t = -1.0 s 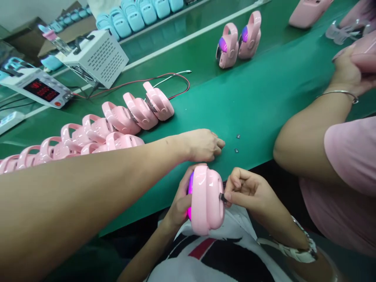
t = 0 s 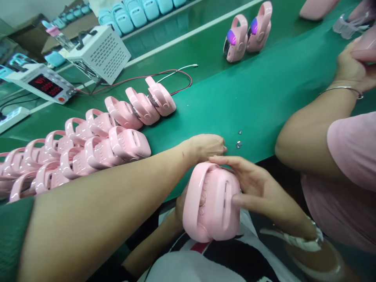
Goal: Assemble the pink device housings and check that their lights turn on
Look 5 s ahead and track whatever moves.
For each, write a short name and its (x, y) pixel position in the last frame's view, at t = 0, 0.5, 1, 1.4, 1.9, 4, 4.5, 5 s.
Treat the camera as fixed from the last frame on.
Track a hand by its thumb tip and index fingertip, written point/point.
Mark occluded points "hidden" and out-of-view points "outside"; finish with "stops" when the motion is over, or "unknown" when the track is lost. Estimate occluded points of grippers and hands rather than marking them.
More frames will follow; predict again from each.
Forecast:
pink speaker with handle: (211, 202) (217, 208) (238, 209) (261, 211) (211, 175) (174, 156) (174, 157) (173, 159)
small black memory card: hidden hidden hidden hidden (251, 147) hidden hidden (192, 149)
left hand: (219, 158)/(209, 161) (238, 160)/(228, 165) unknown
right hand: (226, 186)/(218, 159) (226, 209)/(222, 167) (278, 231)/(277, 193) (279, 213)/(286, 215) (254, 150)/(253, 149) (210, 145)/(212, 151) (224, 151)/(223, 154) (195, 152)/(190, 153)

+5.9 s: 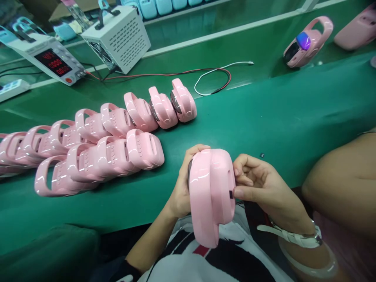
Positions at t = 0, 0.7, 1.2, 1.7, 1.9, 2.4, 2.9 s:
pink speaker with handle: (211, 194) (213, 196) (216, 188) (213, 193) (210, 185) stops
small black memory card: (231, 194) hidden hidden hidden (230, 185) stops
left hand: (212, 205)/(207, 152) (222, 211)/(213, 155) (223, 200)/(213, 150) (222, 209)/(212, 154) (219, 194)/(207, 148) (222, 198)/(209, 149) (224, 200)/(209, 149)
right hand: (226, 196)/(237, 177) (226, 204)/(242, 180) (228, 192)/(241, 176) (227, 198)/(242, 178) (236, 190)/(237, 177) (230, 182)/(236, 179) (230, 185)/(237, 182)

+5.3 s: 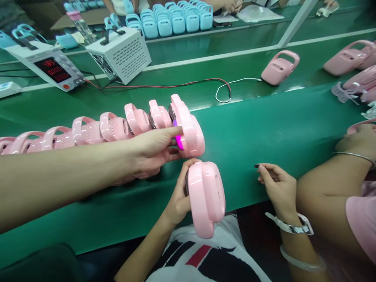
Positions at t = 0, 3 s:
pink speaker with handle: (188, 129) (209, 218)
small black memory card: (257, 165) (229, 218)
right hand: (259, 165)/(256, 167) (224, 217)/(217, 178)

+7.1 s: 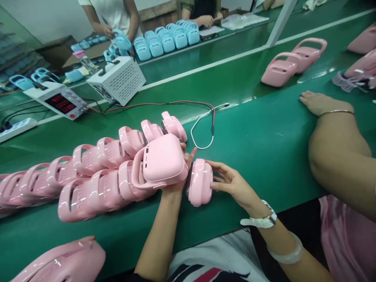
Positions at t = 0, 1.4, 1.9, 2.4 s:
right hand: (208, 185)/(205, 163) (226, 179)/(224, 169) (200, 177)/(199, 158) (199, 178)/(199, 158)

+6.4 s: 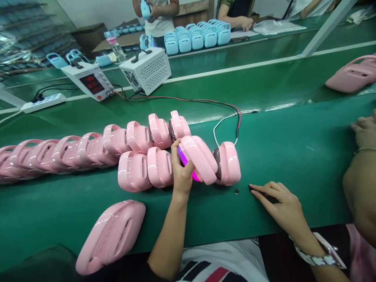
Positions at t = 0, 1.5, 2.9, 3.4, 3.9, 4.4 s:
pink speaker with handle: (227, 164) (229, 168) hidden (234, 186) (225, 172) (217, 160)
small black memory card: (251, 188) (260, 187) hidden hidden hidden hidden
right hand: (254, 188)/(249, 188) (256, 163)/(256, 165) (245, 193)/(274, 185) (248, 199)/(282, 188) (253, 175)/(257, 184) (246, 153)/(239, 160)

